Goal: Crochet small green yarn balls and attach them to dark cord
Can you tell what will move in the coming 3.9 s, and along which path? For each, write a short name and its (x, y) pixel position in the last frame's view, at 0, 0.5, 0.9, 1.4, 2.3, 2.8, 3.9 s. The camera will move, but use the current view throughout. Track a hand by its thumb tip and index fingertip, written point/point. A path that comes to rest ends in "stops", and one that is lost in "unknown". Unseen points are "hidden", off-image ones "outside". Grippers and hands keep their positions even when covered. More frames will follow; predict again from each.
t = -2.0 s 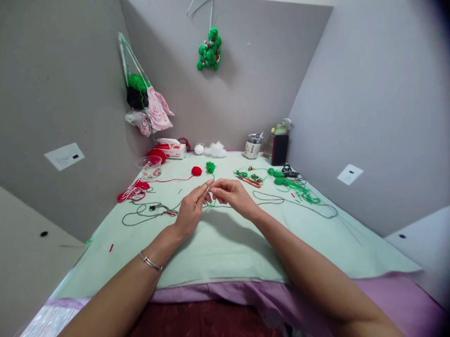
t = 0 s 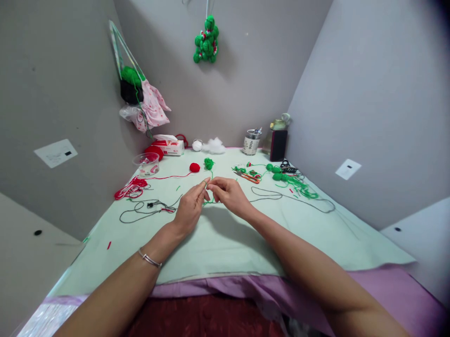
yellow-handled crochet hook: (202, 191) (201, 191) (200, 191) (199, 191) (197, 194) (195, 200) (196, 195)
left hand: (206, 191)/(210, 178) (205, 191)/(211, 179) (202, 190)/(211, 181) (201, 191)/(211, 180) (204, 190)/(211, 182) (204, 185)/(203, 186) (210, 193)/(211, 189)

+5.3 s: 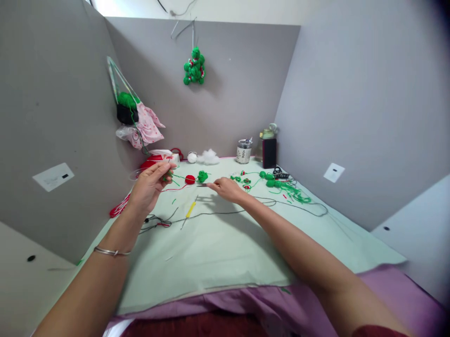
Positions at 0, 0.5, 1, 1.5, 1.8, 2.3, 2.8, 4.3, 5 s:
orange thread snips: (209, 185) (203, 182) (223, 204) stops
small green crochet piece with yarn tail: (170, 173) (171, 176) (202, 191) (217, 207) (216, 207) hidden hidden (205, 198) (209, 196)
left hand: (170, 165)/(174, 166) (172, 167)/(176, 168) (204, 183)/(207, 186) (218, 210)/(220, 214) (218, 210)/(218, 216) (218, 213)/(222, 220) (214, 206)/(219, 206) (210, 200)/(208, 198) (209, 200)/(209, 195)
right hand: (210, 183)/(214, 191) (200, 182)/(205, 182) (213, 185)/(202, 181) (241, 163)/(240, 167) (250, 161)/(250, 164) (269, 155)/(265, 160) (248, 188)/(246, 187) (218, 191)/(217, 192) (213, 195)/(217, 195)

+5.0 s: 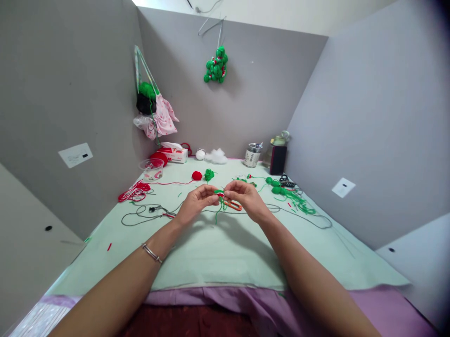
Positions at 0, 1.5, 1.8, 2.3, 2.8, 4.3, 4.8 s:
right hand: (224, 192)/(227, 193) (229, 196)/(224, 199) (226, 198)/(223, 200) (222, 198)/(217, 195) (222, 193)/(219, 197) stops

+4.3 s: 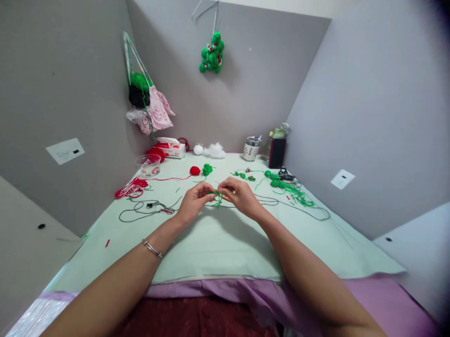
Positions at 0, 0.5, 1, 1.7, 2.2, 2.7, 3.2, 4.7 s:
thin metal yarn needle: hidden hidden hidden hidden (227, 190) (230, 189) (225, 191) (228, 181)
right hand: (220, 190)/(219, 193) (218, 190)/(217, 191) (218, 193)/(214, 195) (219, 191)/(215, 191) (227, 183)/(223, 185) (228, 184)/(222, 187) (225, 188)/(220, 190) (222, 179)/(223, 184)

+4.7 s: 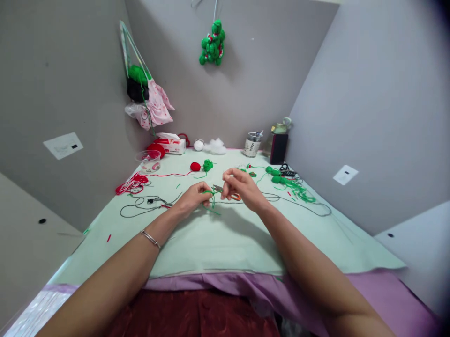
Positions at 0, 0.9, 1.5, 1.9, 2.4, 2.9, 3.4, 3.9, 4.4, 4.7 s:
thin metal yarn needle: (229, 176) (232, 184) (217, 188) (218, 188) (227, 187) (226, 188) (224, 188) stops
left hand: (215, 195)/(211, 193) (218, 191)/(219, 190) (217, 189)/(215, 194) (220, 192)/(218, 195) stops
right hand: (223, 174)/(225, 180) (232, 180)/(231, 181) (221, 188)/(216, 191) (221, 190)/(218, 193) (229, 184)/(224, 187) (229, 186)/(223, 189) (228, 187)/(223, 190) (228, 187)/(224, 190) (227, 188)/(223, 190) (224, 188)/(221, 192)

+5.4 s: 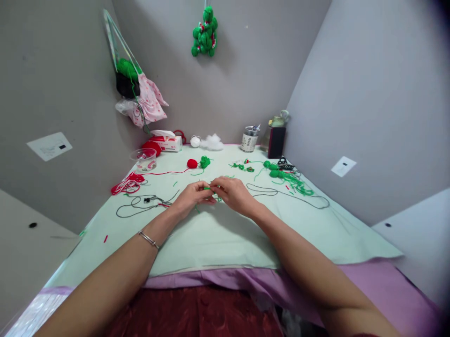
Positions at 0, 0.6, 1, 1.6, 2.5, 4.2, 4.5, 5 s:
thin metal yarn needle: (214, 184) (212, 182) (274, 144) (225, 184) (221, 186) (225, 172) (284, 141) (220, 184)
left hand: (216, 191)/(212, 192) (210, 192)/(203, 191) (211, 193)/(208, 192) (213, 191)/(213, 187) (214, 192)/(214, 189) unknown
right hand: (213, 188)/(211, 192) (210, 182)/(209, 185) (267, 143)/(270, 150) (225, 180)/(222, 182) (224, 183)/(220, 187) (220, 171)/(221, 176) (276, 141)/(275, 148) (223, 182)/(221, 185)

